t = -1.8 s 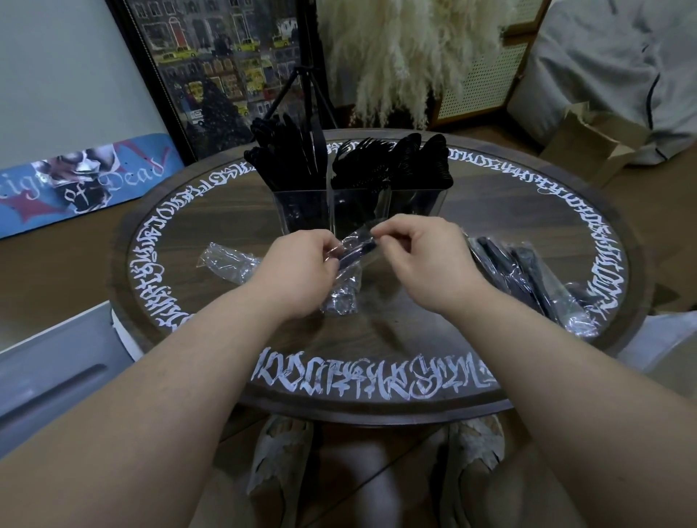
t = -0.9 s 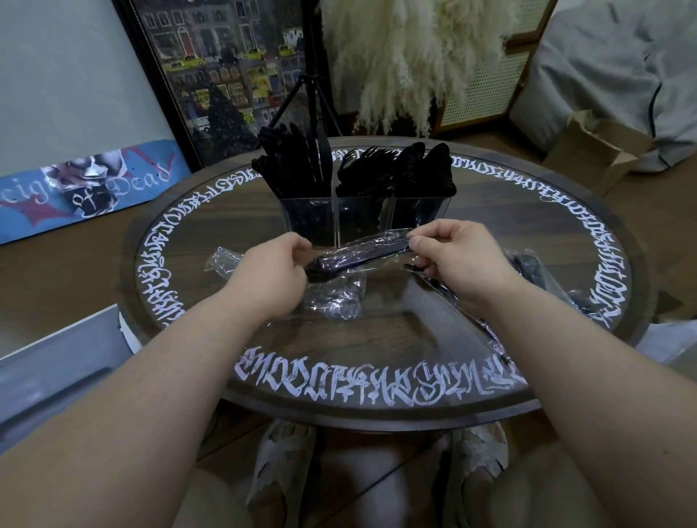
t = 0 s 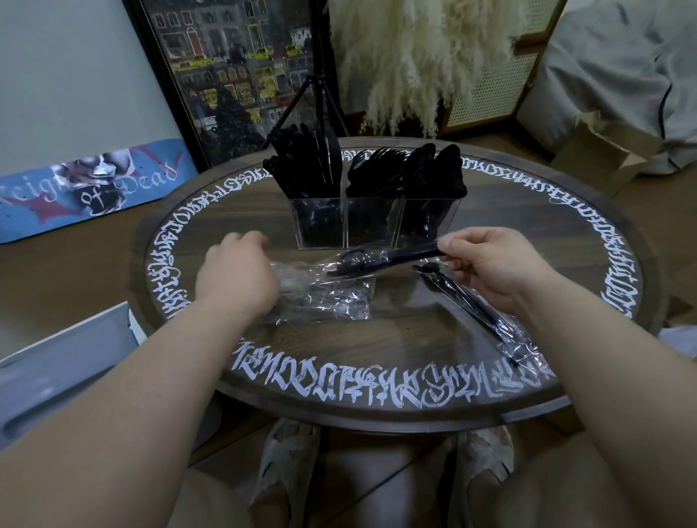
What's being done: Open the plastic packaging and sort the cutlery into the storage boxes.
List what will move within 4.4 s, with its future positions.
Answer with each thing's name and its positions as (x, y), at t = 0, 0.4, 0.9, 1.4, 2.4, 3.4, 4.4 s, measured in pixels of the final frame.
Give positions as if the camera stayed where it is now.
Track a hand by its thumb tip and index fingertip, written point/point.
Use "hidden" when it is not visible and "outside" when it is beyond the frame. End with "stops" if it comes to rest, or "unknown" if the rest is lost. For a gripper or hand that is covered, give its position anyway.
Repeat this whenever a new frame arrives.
clear plastic cutlery wrapper: (316, 272) (307, 278) (298, 277) (298, 274) (328, 235) stops
black plastic knife: (381, 260) (393, 293) (376, 292) (398, 288) (395, 257) (323, 104) hidden
black plastic fork: (387, 259) (404, 295) (415, 297) (436, 304) (428, 231) (433, 189) (411, 105)
black plastic spoon: (390, 258) (406, 295) (411, 296) (434, 302) (421, 226) (426, 167) (455, 160)
left hand: (260, 266)/(267, 237) (354, 298)/(373, 265) (337, 302)/(339, 260) (344, 308)/(332, 262) (390, 247)/(395, 242) (323, 99)/(323, 111) (371, 47)/(375, 60)
right hand: (437, 244)/(439, 246) (427, 280)/(423, 279) (440, 299)/(443, 297) (437, 312)/(448, 305) (424, 237)/(419, 235) (417, 164)/(413, 148) (446, 187)/(442, 183)

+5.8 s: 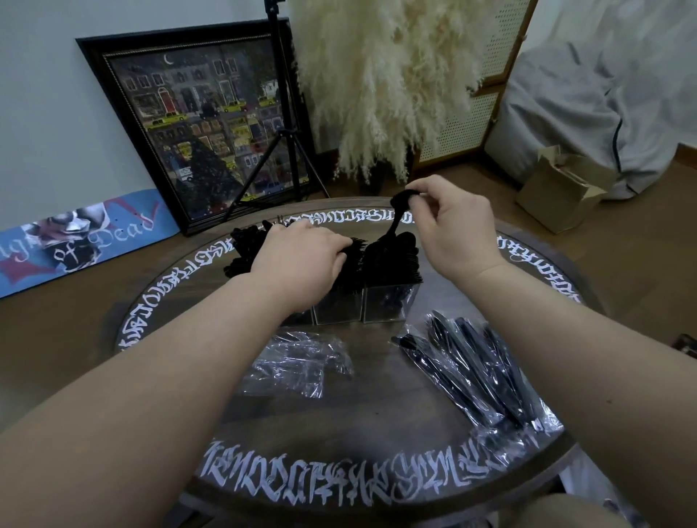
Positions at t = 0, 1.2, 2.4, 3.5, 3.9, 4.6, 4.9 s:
clear plastic cutlery wrapper: (446, 383) (451, 378) (397, 375) (352, 375) (334, 376) (331, 360) (333, 361)
black plastic knife: hidden hidden (397, 376) (352, 377) (337, 375) (331, 359) (334, 360)
left hand: (346, 245)/(348, 240) (405, 389)/(409, 353) (368, 368)/(368, 354) (326, 378)/(324, 370) (338, 391)/(333, 367) (320, 361)/(318, 362) (323, 368)/(319, 371)
right hand: (416, 193)/(405, 187) (458, 389)/(473, 385) (423, 391)/(438, 385) (386, 357)/(382, 360) (368, 354)/(364, 357) (381, 330)/(375, 337) (365, 348)/(366, 350)

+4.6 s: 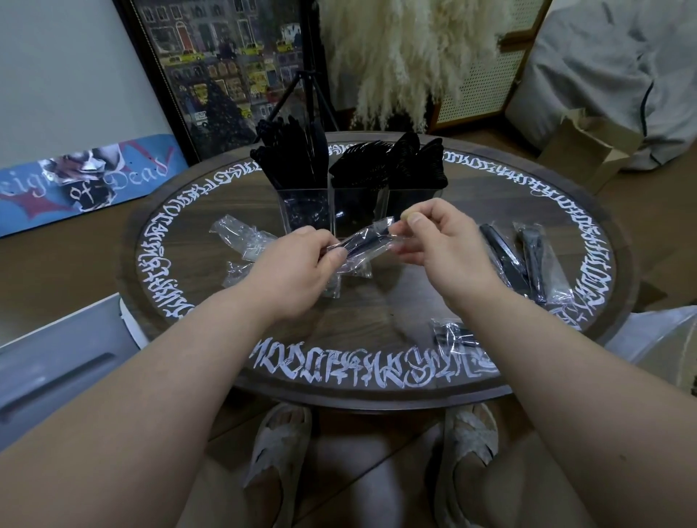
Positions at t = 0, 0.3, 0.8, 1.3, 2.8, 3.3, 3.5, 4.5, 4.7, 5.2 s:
clear plastic cutlery wrapper: (354, 245) (356, 248) (350, 242) (357, 251) (338, 254) (343, 260) (338, 258) (282, 253) stops
black plastic knife: (354, 244) (356, 247) (351, 242) (362, 249) (382, 245) (377, 260) (373, 263) (383, 248) (384, 255) (355, 240)
black plastic fork: hidden hidden hidden hidden (385, 245) (380, 260) (377, 263) (393, 262) (397, 262) (414, 253)
black plastic spoon: hidden hidden hidden hidden (385, 245) (380, 260) (377, 263) (395, 262) (400, 262) (422, 255)
left hand: (343, 245)/(340, 253) (346, 252)/(341, 258) (334, 252)/(332, 258) (338, 253)/(345, 254) (333, 259)/(340, 229) (335, 264)/(346, 248) (331, 260)/(347, 243) (384, 228)/(369, 206) (380, 228)/(375, 225) (346, 182)/(366, 179)
right hand: (405, 215)/(399, 219) (387, 236)/(388, 239) (427, 220)/(427, 221) (400, 228)/(385, 230) (430, 235)/(429, 235) (380, 265)/(371, 241) (379, 259)/(370, 246) (385, 266)/(381, 267) (382, 256)/(381, 255) (408, 219)/(401, 215)

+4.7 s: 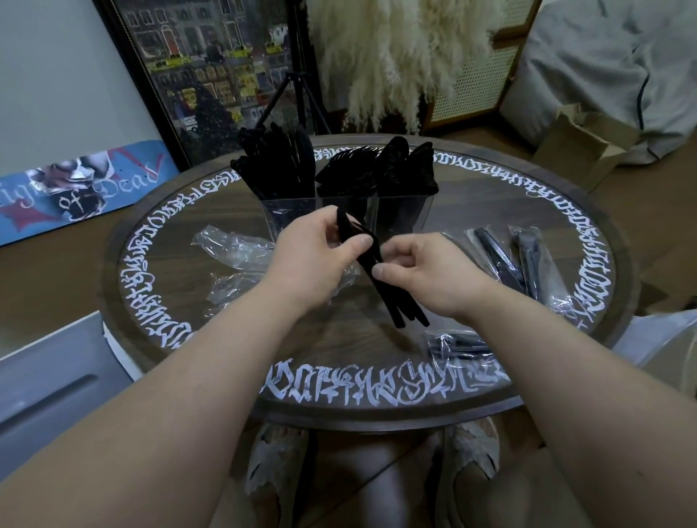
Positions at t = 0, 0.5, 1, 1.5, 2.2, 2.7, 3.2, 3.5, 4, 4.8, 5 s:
black plastic knife: (372, 267) (341, 253) (271, 96) (284, 150) hidden hidden hidden hidden hidden hidden hidden
black plastic fork: (387, 274) (404, 264) (385, 191) (366, 179) (311, 56) (328, 169) hidden hidden hidden hidden hidden
black plastic spoon: (390, 274) (412, 266) (401, 190) (381, 182) (396, 123) (455, 94) (435, 97) (409, 144) hidden hidden hidden
clear plastic cutlery wrapper: (462, 348) (462, 348) (462, 348) (462, 348) (462, 348) (462, 348) (462, 348) (462, 348) (462, 348) (410, 310) (379, 290)
black plastic knife: hidden hidden (490, 348) (490, 348) (490, 348) (490, 348) (490, 348) (490, 348) (490, 348) (405, 305) (377, 286)
black plastic spoon: hidden hidden hidden hidden (503, 343) (503, 343) (503, 343) (503, 343) (503, 343) (407, 306) (378, 287)
left hand: (368, 239)/(363, 236) (330, 193)/(351, 189) (254, 28)/(266, 18) (291, 141)/(297, 142) outside (326, 135)/(317, 149) (406, 188)/(402, 127) (404, 187)/(394, 135) (418, 205)/(406, 145) (397, 307)/(400, 284) (361, 287)/(359, 260)
right hand: (371, 268)/(369, 267) (397, 229)/(390, 225) (408, 147)/(402, 143) (380, 141)/(378, 129) (411, 106)/(400, 99) (488, 66)/(479, 48) (470, 51)/(460, 52) (424, 119)/(409, 118) (464, 160)/(446, 134) (430, 311)/(434, 308) (400, 303)/(400, 296)

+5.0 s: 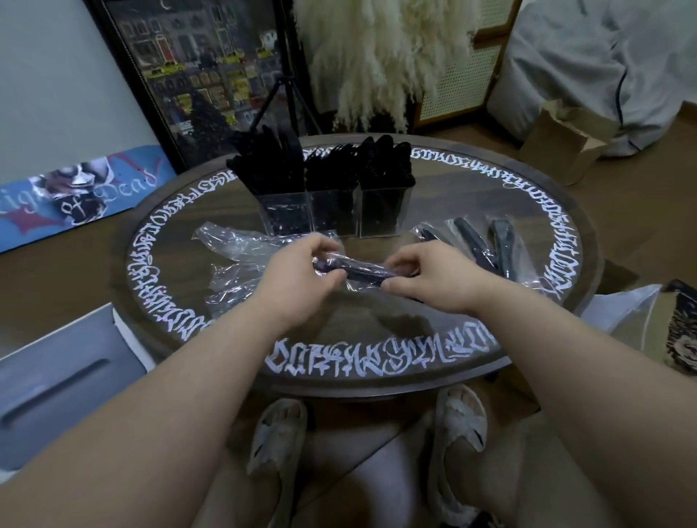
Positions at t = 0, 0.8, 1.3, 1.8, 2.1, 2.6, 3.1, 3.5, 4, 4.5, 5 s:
clear plastic cutlery wrapper: (359, 271) (315, 276) (309, 281) (308, 276) (312, 273) (317, 268) (319, 254) (315, 236) (325, 236) (286, 241) (283, 255)
black plastic knife: (359, 270) (318, 280) (312, 285) (312, 281) (315, 277) (321, 272) (333, 255) (334, 236) (341, 235) (352, 229) (356, 239)
black plastic fork: hidden hidden hidden hidden hidden hidden hidden (336, 237) (342, 236) (356, 228) (360, 238)
black plastic spoon: (359, 270) (314, 287) (307, 291) (306, 286) (310, 282) (316, 275) (332, 254) (333, 237) (340, 237) (356, 230) (358, 238)
left hand: (344, 270)/(343, 246) (331, 249)/(339, 248) (324, 255)/(331, 268) (324, 254)/(330, 265) (323, 254)/(335, 259) (329, 266)/(335, 263) (335, 258)/(333, 237) (279, 242)/(292, 231) (280, 232)/(287, 241) (238, 241)/(244, 245) (275, 247)/(289, 227)
right hand: (379, 283)/(380, 277) (348, 247)/(349, 230) (348, 253)/(344, 242) (354, 235)/(353, 238) (375, 226)/(374, 221) (366, 231)/(353, 225) (345, 252)/(345, 250) (384, 233)/(383, 229) (385, 233)/(387, 230) (395, 218)/(399, 218) (400, 227)/(402, 229)

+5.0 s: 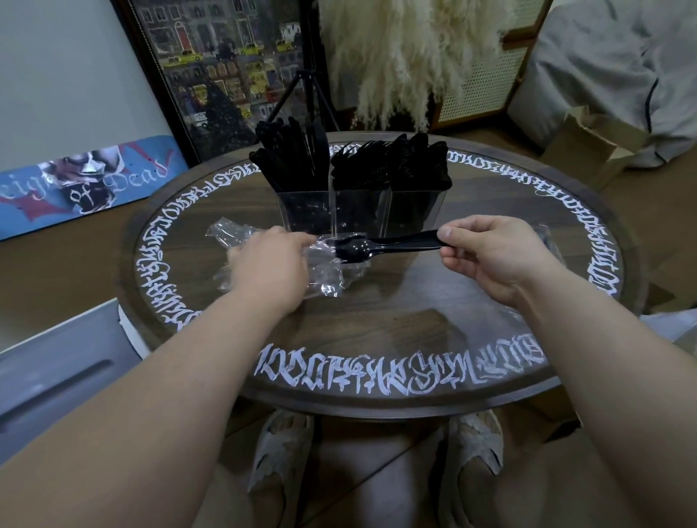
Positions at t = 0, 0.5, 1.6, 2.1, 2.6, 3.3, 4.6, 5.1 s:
clear plastic cutlery wrapper: (310, 259) (308, 280) stops
black plastic knife: (387, 244) (400, 238) (332, 192) (295, 107) (310, 147) hidden hidden hidden
black plastic fork: (392, 244) (408, 242) (415, 228) (401, 174) (391, 186) (373, 176) hidden hidden
black plastic spoon: (390, 244) (409, 242) (417, 230) (404, 173) (391, 185) (380, 185) (445, 96) (425, 148)
left hand: (298, 249)/(313, 228) (370, 220)/(363, 227) (309, 163)/(322, 153) (286, 55)/(295, 27) (304, 139)/(310, 129) (350, 110)/(346, 114) (430, 176)/(414, 126) (426, 181)/(412, 124)
right hand: (437, 233)/(440, 236) (456, 241)/(459, 242) (411, 211)/(403, 199) (395, 151)/(393, 131) (387, 152)/(378, 147) (369, 153)/(362, 150) (469, 62)/(461, 61) (434, 154)/(428, 126)

